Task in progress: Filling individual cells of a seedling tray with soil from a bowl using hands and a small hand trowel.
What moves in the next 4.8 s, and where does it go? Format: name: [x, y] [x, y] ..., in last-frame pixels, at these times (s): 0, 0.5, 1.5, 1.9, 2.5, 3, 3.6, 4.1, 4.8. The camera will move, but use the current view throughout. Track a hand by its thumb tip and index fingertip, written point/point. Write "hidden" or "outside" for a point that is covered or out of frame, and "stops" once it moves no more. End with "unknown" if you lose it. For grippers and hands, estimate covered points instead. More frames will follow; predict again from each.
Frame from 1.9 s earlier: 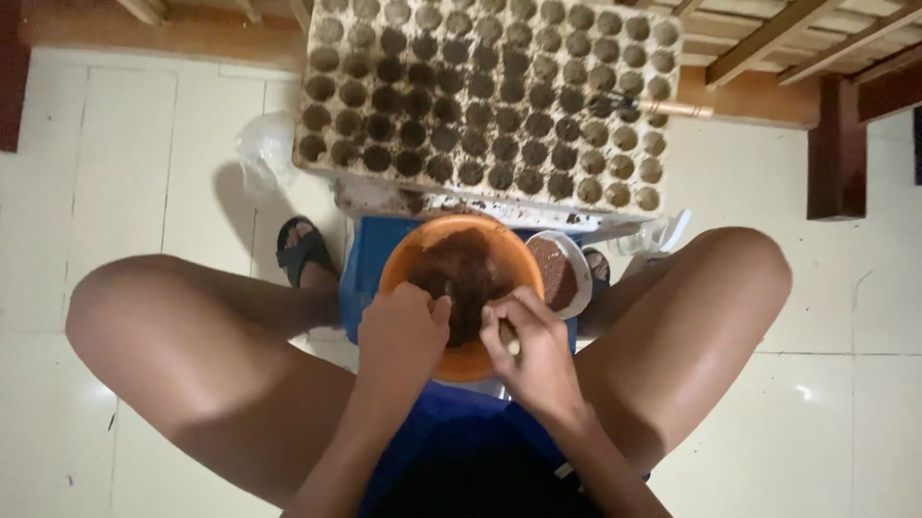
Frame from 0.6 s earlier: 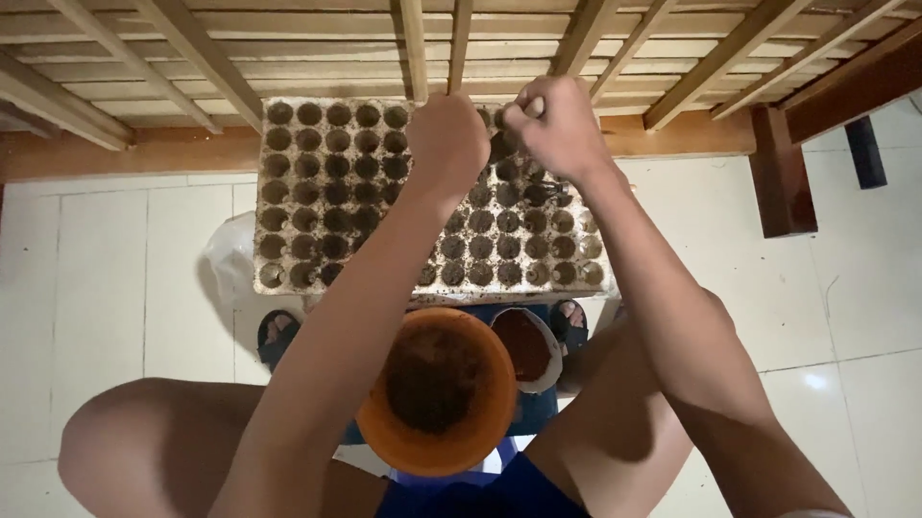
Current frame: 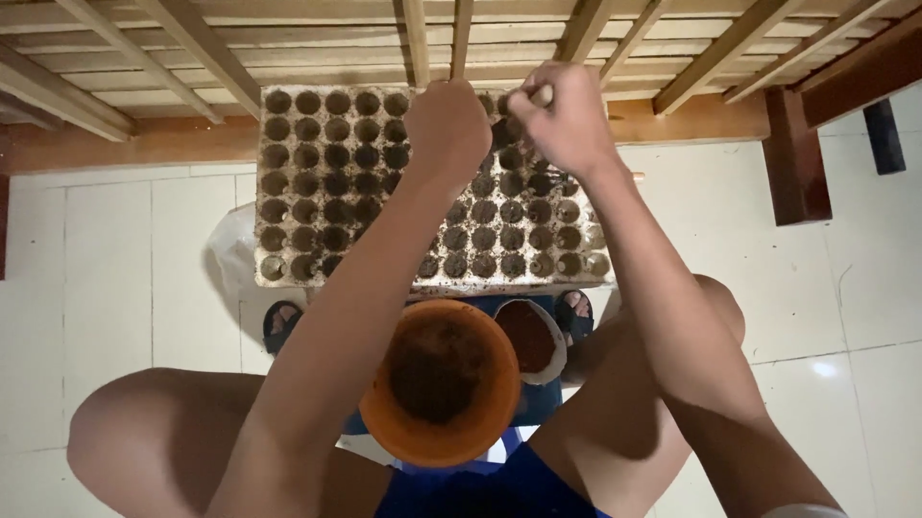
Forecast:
small wide-blade trowel with orange wooden handle: hidden hidden [382, 212] [373, 227] [355, 250] [410, 337] hidden hidden [423, 343]
small narrow-blade trowel with pale wooden handle: [519, 118] [510, 119] [521, 131] [519, 159] [504, 200] [499, 378] [456, 397] [444, 395] [469, 362]
left hand: [467, 118]/[458, 105] [464, 100]/[455, 106] [381, 212]/[381, 231] [359, 239]/[359, 232] [329, 252]/[340, 253] [402, 339]/[382, 330] [399, 327]/[397, 331] [403, 329]/[403, 334] [406, 307]/[405, 306]
right hand: [521, 100]/[525, 124] [504, 112]/[499, 126] [512, 116]/[523, 130] [513, 123]/[532, 158] [513, 170]/[513, 206] [496, 364]/[506, 381] [443, 375]/[454, 396] [433, 373]/[441, 396] [460, 338]/[474, 358]

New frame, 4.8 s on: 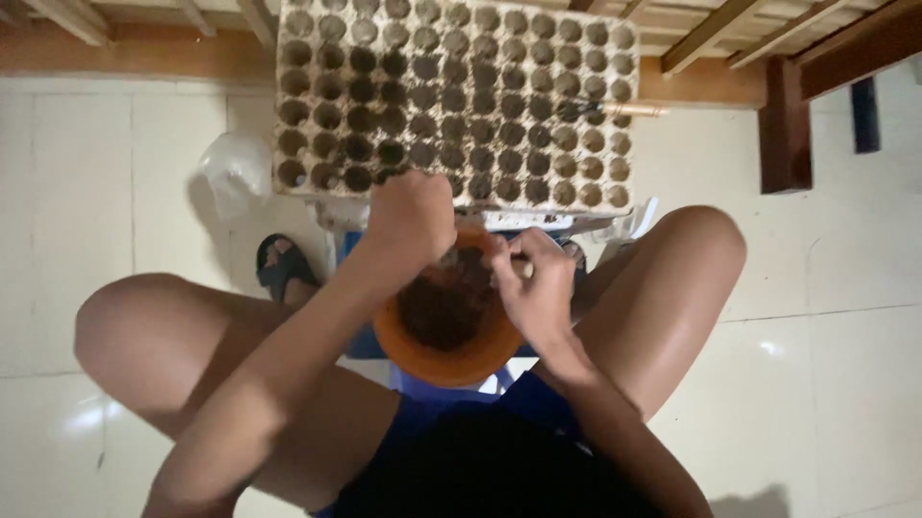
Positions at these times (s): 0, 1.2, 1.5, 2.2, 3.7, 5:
small wide-blade trowel with orange wooden handle: [448, 256] hidden hidden hidden [509, 44] hidden
small narrow-blade trowel with pale wooden handle: [504, 265] [567, 49] [585, 46] [571, 42] [602, 98] [486, 335]
left hand: [434, 218]/[431, 218] outside/[506, 40] outside/[505, 36] [498, 37]/[499, 52] [476, 10]/[475, 31] [426, 313]/[417, 331]
right hand: [497, 241]/[508, 262] [565, 29]/[566, 52] [589, 26]/[579, 46] [551, 45]/[568, 56] [639, 80]/[635, 100] [474, 324]/[484, 345]

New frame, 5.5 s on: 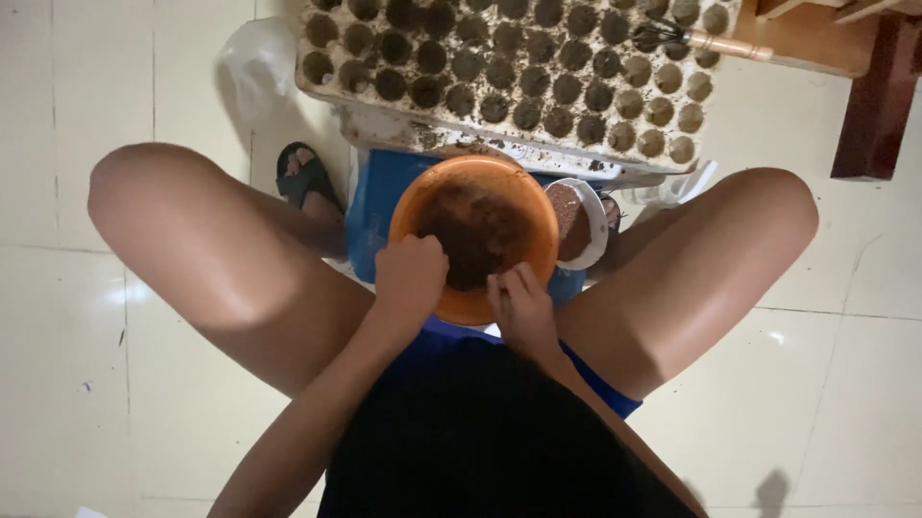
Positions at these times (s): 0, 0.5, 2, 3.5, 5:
small narrow-blade trowel with pale wooden handle: [498, 285] [496, 296] [506, 289] outside outside
left hand: [439, 254]/[429, 273] [444, 261]/[432, 287] [456, 255]/[437, 284] outside outside
right hand: [488, 278]/[497, 298] [483, 282]/[492, 303] [494, 280]/[502, 301] outside outside

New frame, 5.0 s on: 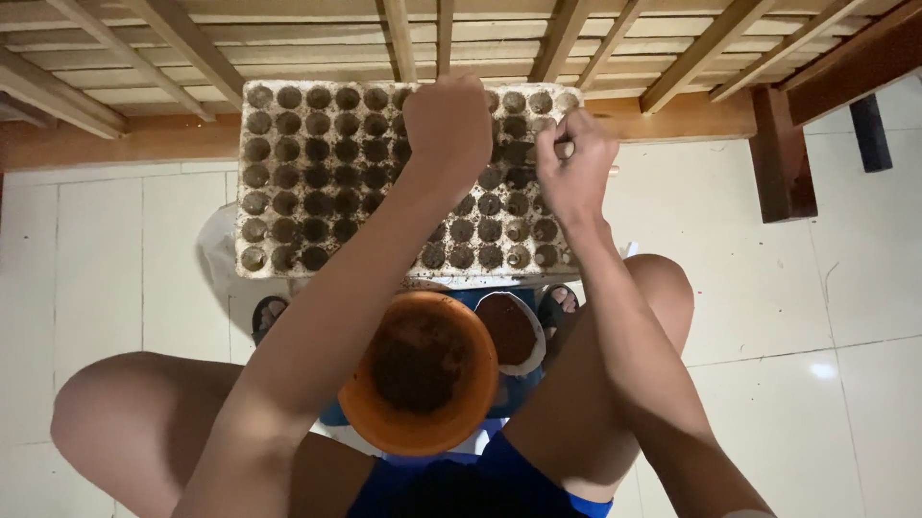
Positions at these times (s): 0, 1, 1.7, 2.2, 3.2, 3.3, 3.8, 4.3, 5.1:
small narrow-blade trowel with pale wooden handle: [545, 152] [548, 150] [535, 152] [534, 150] [544, 146] [537, 149] [535, 149] [539, 151] [537, 299]
left hand: [468, 105]/[471, 122] [468, 110]/[469, 125] [493, 104]/[486, 132] [483, 110]/[482, 138] [502, 91]/[492, 123] [492, 86]/[488, 119] [482, 108]/[485, 131] [475, 92]/[477, 123] [392, 302]/[358, 344]
right hand: [553, 124]/[554, 150] [554, 131]/[549, 148] [533, 130]/[536, 151] [532, 128]/[538, 152] [547, 122]/[551, 146] [538, 125]/[537, 144] [541, 126]/[547, 151] [546, 127]/[543, 149] [569, 283]/[575, 318]

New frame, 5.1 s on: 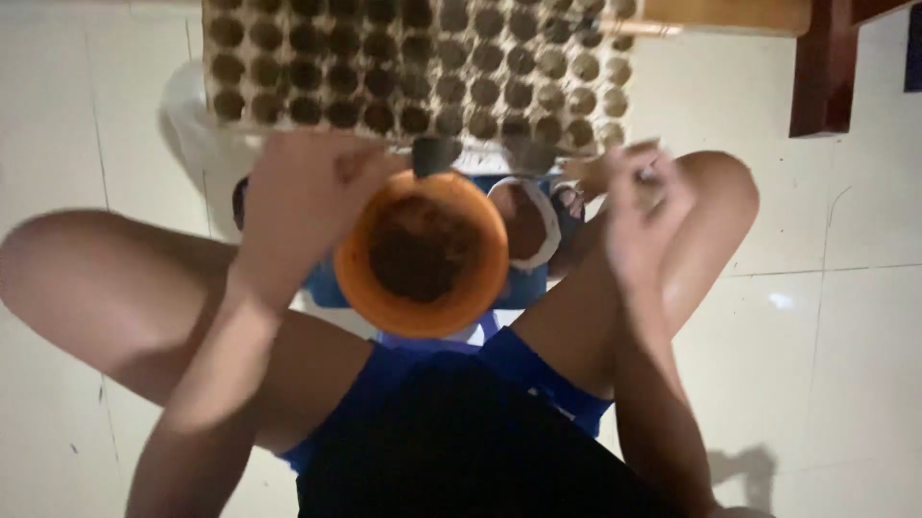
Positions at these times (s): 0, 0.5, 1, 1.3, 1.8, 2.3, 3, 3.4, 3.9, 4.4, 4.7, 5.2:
small wide-blade trowel with orange wooden handle: [409, 155] hidden hidden hidden hidden [375, 282] [327, 35] outside hidden hidden hidden hidden
small narrow-blade trowel with pale wooden handle: [579, 167] [466, 277] [448, 270] [442, 271] [426, 284] [419, 317] [387, 94] outside outside outside outside outside
left hand: [409, 153]/[367, 202] [376, 254]/[361, 272] [383, 272]/[373, 298] [388, 264]/[381, 291] [386, 264]/[382, 294] [381, 276]/[371, 321] [303, 9]/[286, 83] outside outside outside outside outside
right hand: [621, 149]/[623, 190] [457, 263]/[457, 264] [439, 266]/[437, 262] [435, 269]/[428, 269] [417, 282]/[414, 287] [410, 314]/[401, 310] [377, 85]/[371, 75] outside outside outside outside outside

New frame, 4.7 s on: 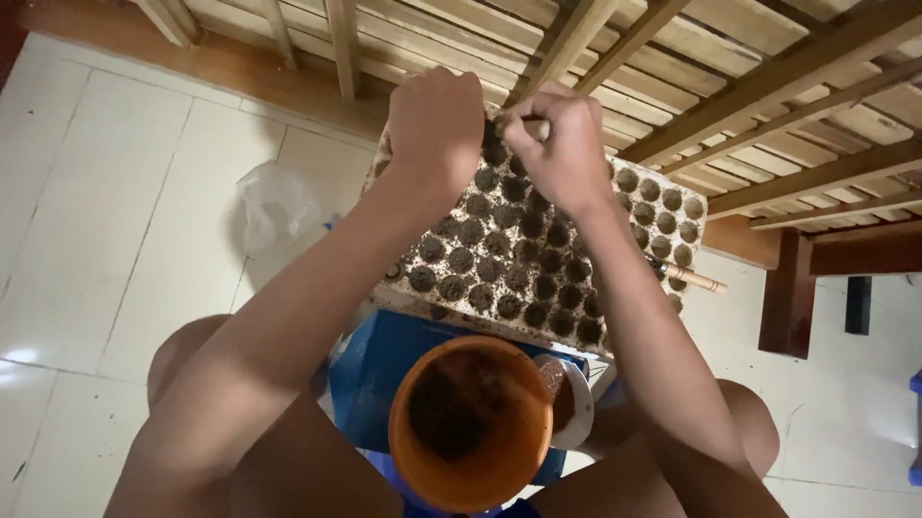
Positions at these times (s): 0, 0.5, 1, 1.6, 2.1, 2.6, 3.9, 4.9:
small wide-blade trowel with orange wooden handle: hidden hidden hidden hidden hidden hidden [473, 112] [455, 79]
small narrow-blade trowel with pale wooden handle: [516, 131] [506, 122] [510, 101] [505, 107] [514, 108] [513, 127] [520, 150] [538, 116]
left hand: [439, 126]/[453, 119] [439, 108]/[454, 107] [452, 112]/[463, 116] [443, 109]/[457, 98] [433, 100]/[454, 114] [459, 87]/[471, 90] [430, 83]/[444, 75] [413, 57]/[415, 61]
right hand: [507, 120]/[504, 133] [495, 112]/[495, 125] [507, 95]/[498, 109] [488, 101]/[489, 119] [509, 68]/[503, 99] [498, 80]/[504, 128] [540, 122]/[533, 140] [583, 71]/[560, 109]

